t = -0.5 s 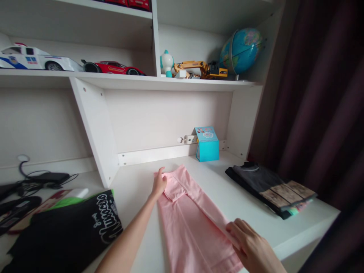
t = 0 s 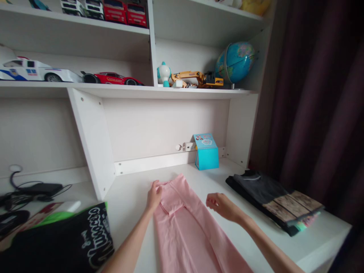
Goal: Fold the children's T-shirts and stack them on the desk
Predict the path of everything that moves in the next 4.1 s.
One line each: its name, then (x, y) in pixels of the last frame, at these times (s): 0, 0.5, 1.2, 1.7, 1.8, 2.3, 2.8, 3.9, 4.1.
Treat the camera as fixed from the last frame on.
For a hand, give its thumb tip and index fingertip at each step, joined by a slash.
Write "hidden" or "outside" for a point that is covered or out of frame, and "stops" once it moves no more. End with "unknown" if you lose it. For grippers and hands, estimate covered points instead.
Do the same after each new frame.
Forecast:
pink T-shirt with lettering: (191, 227) (183, 215) (183, 219) (183, 221) (183, 221) (182, 221) (181, 221) (184, 219) (187, 221)
left hand: (161, 187)/(160, 182) (160, 189)/(160, 182) (160, 190)/(162, 186) (160, 190)/(162, 189) (160, 190)/(161, 189) (158, 191)/(157, 192) (156, 189)/(157, 188) (173, 194)/(169, 184) (173, 194)/(169, 183)
right hand: (211, 203)/(208, 209) (184, 177)/(186, 178) (185, 177)/(188, 178) (184, 178)/(188, 178) (185, 178)/(188, 178) (185, 178)/(188, 178) (185, 178)/(189, 178) (177, 182)/(179, 176) (180, 191)/(181, 182)

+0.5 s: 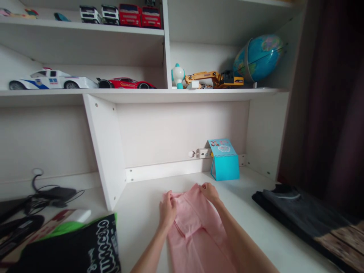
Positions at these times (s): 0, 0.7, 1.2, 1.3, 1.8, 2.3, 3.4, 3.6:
pink T-shirt with lettering: (199, 235) (199, 240) (200, 242) (200, 242) (199, 242) (198, 242) (200, 240) (205, 244)
left hand: (173, 201)/(173, 192) (173, 203)/(175, 198) (173, 202)/(175, 201) (173, 203)/(174, 201) (170, 203)/(170, 204) (168, 201)/(170, 199) (188, 209)/(182, 195) (187, 208)/(183, 194)
right hand: (199, 187)/(202, 189) (200, 188)/(203, 189) (200, 189)/(204, 189) (200, 188)/(204, 189) (200, 188)/(204, 189) (200, 188)/(204, 189) (191, 194)/(193, 186) (196, 205)/(197, 194)

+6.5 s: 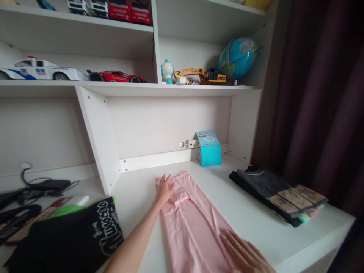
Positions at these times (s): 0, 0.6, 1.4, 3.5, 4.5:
pink T-shirt with lettering: (195, 226) (195, 226) (195, 226) (204, 232) (192, 223)
left hand: (173, 185)/(170, 176) outside/(199, 244) outside/(205, 271) (172, 230)/(175, 225) (165, 204)/(165, 200)
right hand: (231, 272)/(224, 240) (233, 271)/(222, 242) (234, 272)/(223, 243) (226, 208)/(229, 211) (205, 194)/(203, 189)

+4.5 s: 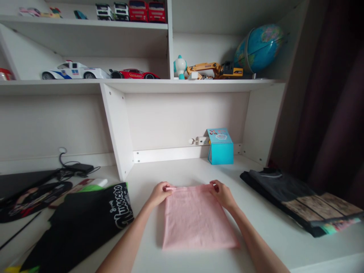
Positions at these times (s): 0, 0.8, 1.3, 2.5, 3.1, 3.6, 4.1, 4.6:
pink T-shirt with lettering: (197, 216) (197, 216) (198, 216) (200, 162) (198, 212) (201, 210) (203, 217) (201, 227)
left hand: (172, 193)/(172, 190) (173, 192)/(173, 186) (172, 192)/(173, 186) (168, 161)/(172, 153) (207, 250)/(218, 234) (211, 261)/(225, 257) (165, 216)/(180, 212) (167, 207)/(170, 203)
right hand: (212, 189)/(210, 185) (212, 188)/(209, 187) (212, 188)/(209, 187) (231, 161)/(230, 157) (225, 223)/(218, 210) (225, 223)/(218, 211) (202, 272)/outside (220, 213)/(216, 205)

